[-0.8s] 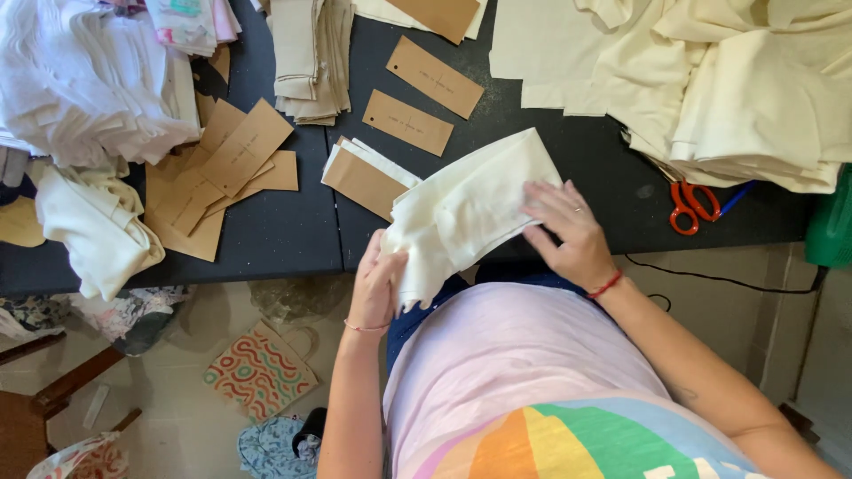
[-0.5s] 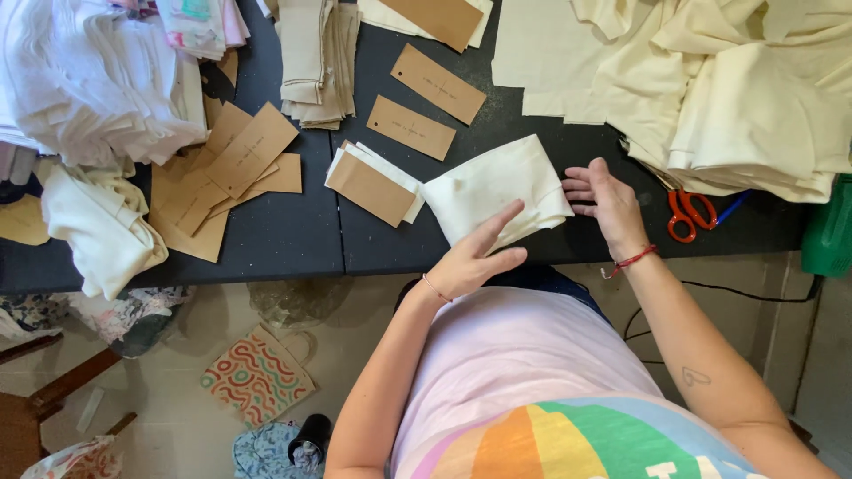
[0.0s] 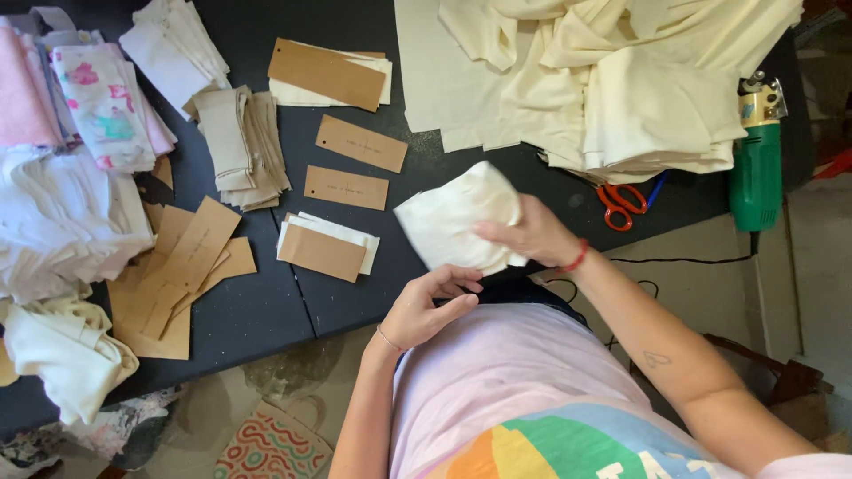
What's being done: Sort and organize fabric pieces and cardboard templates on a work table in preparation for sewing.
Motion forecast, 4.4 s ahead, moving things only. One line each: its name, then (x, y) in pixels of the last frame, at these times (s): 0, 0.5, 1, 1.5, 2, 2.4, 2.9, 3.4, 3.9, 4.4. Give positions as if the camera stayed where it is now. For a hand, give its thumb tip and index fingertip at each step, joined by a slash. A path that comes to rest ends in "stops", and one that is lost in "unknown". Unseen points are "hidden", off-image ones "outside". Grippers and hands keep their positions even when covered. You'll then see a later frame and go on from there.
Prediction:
folded cream fabric piece: (459, 220) (689, 115) (669, 104) hidden hidden hidden hidden (664, 114) stops
folded off-white fabric piece: (64, 357) (64, 357) (64, 357) (64, 357) (53, 358) (32, 349) (239, 310) (192, 295) (194, 303) (194, 303)
left hand: (477, 301)/(480, 276) (462, 236)/(464, 219) (451, 206)/(452, 190) (336, 244)/(337, 229) (111, 386)/(77, 380) (20, 403)/(16, 407) (158, 330)/(147, 321) (231, 332)/(232, 312) (403, 155)/(417, 146) (462, 3)/(450, 15)
right hand: (469, 229)/(473, 213) (692, 122)/(714, 101) (621, 98)/(616, 80) (540, 125)/(546, 96) (411, 193)/(412, 167) (365, 214)/(362, 219) (278, 286)/(280, 314) (453, 130)/(455, 106) outside (560, 9)/outside

